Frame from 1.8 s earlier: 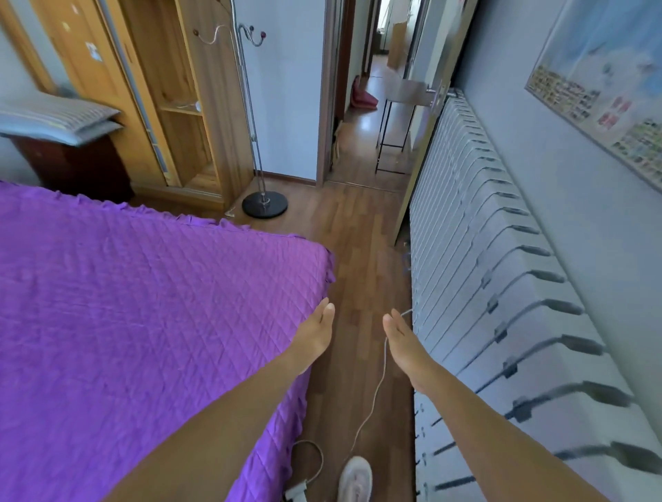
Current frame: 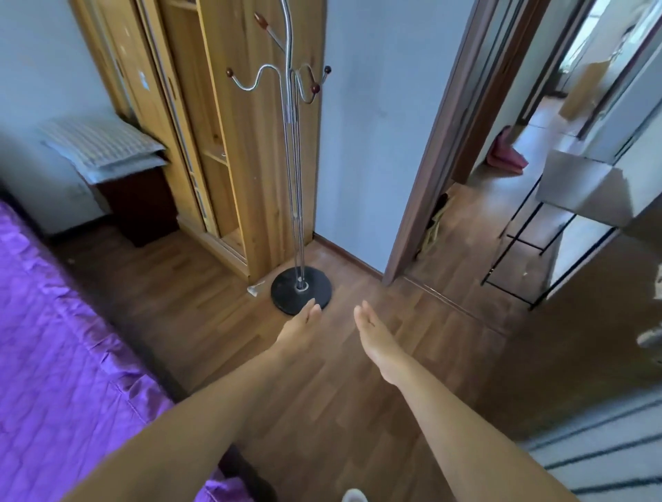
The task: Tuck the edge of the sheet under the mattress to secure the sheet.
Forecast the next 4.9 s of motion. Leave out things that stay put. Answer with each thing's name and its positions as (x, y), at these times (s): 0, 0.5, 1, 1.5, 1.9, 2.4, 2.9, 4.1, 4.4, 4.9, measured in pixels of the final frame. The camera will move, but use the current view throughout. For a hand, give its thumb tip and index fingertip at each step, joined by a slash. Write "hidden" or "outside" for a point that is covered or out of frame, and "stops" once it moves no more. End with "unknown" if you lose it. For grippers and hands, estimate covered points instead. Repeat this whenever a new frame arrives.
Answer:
purple quilted bed sheet: (57, 383) (57, 383) (57, 383) (57, 383) (57, 383) (57, 383) (57, 383) outside outside outside
left hand: (319, 305)/(316, 296) (274, 227)/(269, 230) (175, 170)/(168, 176) (102, 145)/(94, 153) (43, 141)/(37, 149) (22, 138)/(20, 146) (9, 141)/(8, 149) outside/(3, 195) (5, 201)/(13, 205) (9, 203)/(10, 207)
right hand: (360, 301)/(365, 295) (302, 216)/(302, 218) (209, 161)/(210, 166) (138, 138)/(138, 144) (80, 137)/(83, 144) (54, 134)/(59, 142) (37, 141)/(42, 149) (19, 207)/(20, 211) (19, 213)/(19, 217) (20, 219)/(19, 218)

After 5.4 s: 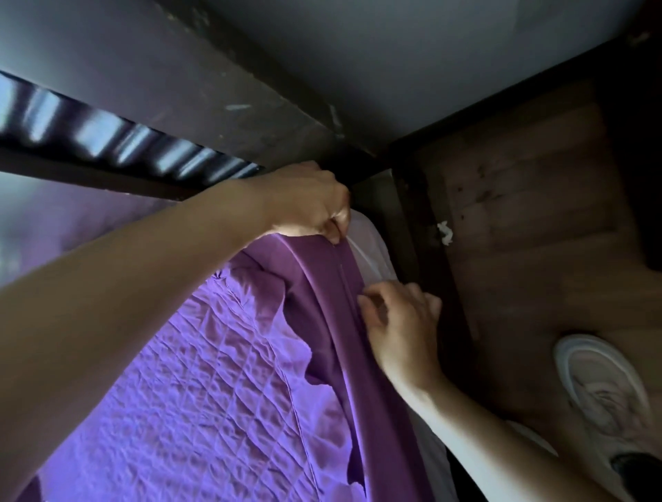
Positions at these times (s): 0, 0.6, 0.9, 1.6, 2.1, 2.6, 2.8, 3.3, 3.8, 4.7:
purple quilted bed sheet: (243, 388) (274, 384) (301, 372) (238, 326) (253, 342) (252, 334) (252, 334) (305, 377) (306, 359) (334, 345)
left hand: (344, 237)/(349, 234) (356, 219)/(348, 224) (361, 204)/(360, 211) (393, 228)/(394, 231) (425, 231)/(378, 214) (418, 203)/(398, 181) (427, 229)/(408, 194) (389, 223)/(388, 227) (383, 220)/(384, 221) (393, 204)/(395, 203)
right hand: (365, 295)/(364, 300) (408, 281)/(400, 267) (425, 322)/(414, 269) (443, 326)/(444, 274) (444, 328)/(443, 288) (508, 284)/(500, 231) (471, 293)/(463, 263) (393, 307)/(394, 305) (399, 293)/(398, 294) (429, 296)/(419, 267)

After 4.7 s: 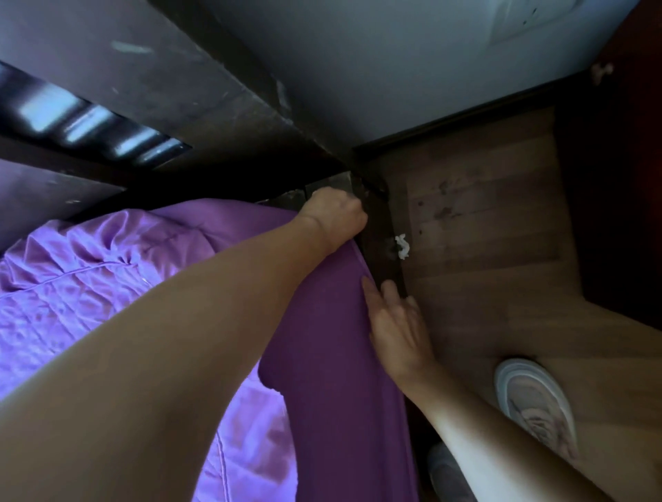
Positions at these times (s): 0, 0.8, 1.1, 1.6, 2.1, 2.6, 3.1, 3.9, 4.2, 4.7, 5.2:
purple quilted bed sheet: (264, 367) (45, 396) outside outside outside outside outside outside outside (184, 428) (184, 428)
left hand: (348, 210)/(351, 209) (301, 212)/(310, 213) (51, 284)/(77, 221) (104, 241)/(114, 210) (109, 212)/(114, 200) (133, 298)/(109, 270) outside outside outside outside outside
right hand: (378, 315)/(370, 282) (358, 296)/(341, 279) (165, 275)/(206, 243) (212, 228)/(209, 237) (160, 221)/(185, 212) (168, 273)/(115, 245) (183, 475)/(170, 433) outside outside outside outside

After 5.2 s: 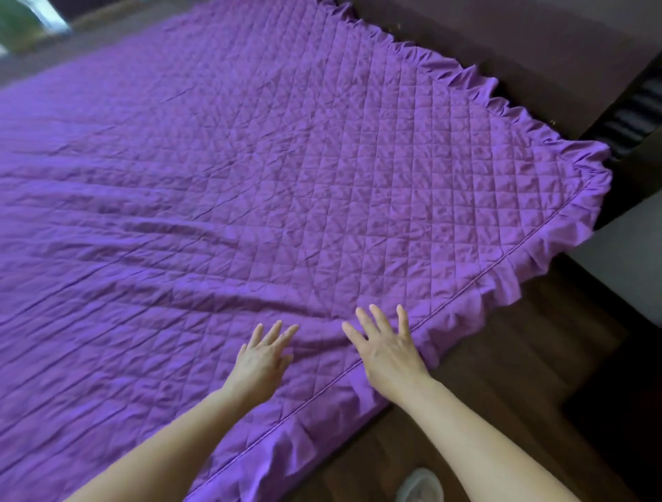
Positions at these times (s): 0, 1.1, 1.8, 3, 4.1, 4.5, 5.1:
purple quilted bed sheet: (259, 212) (84, 376) (40, 399) outside outside outside outside
left hand: (291, 353)/(293, 322) outside outside outside outside outside outside
right hand: (375, 346)/(345, 310) outside outside outside outside outside outside

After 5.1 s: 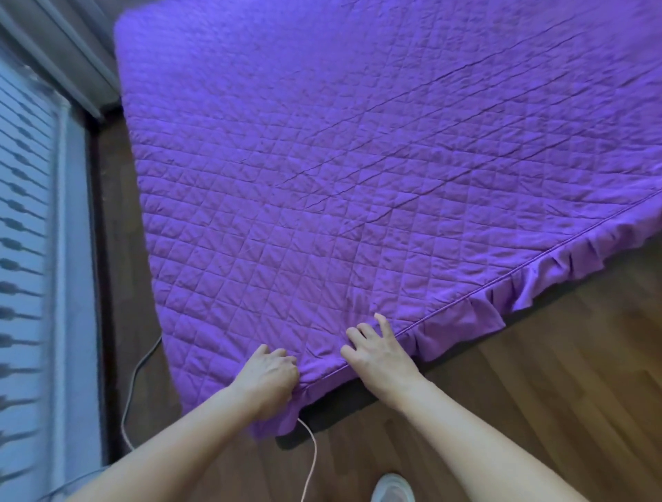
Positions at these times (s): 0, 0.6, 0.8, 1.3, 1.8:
purple quilted bed sheet: (362, 171) (333, 185) (328, 178) (331, 182) (373, 120)
left hand: (290, 382)/(287, 376) (213, 386)/(211, 358) (190, 397)/(173, 362) (181, 412)/(179, 366) (237, 397)/(248, 360)
right hand: (378, 373)/(365, 365) (279, 410)/(275, 384) (274, 397)/(267, 363) (284, 418)/(284, 389) (332, 393)/(329, 347)

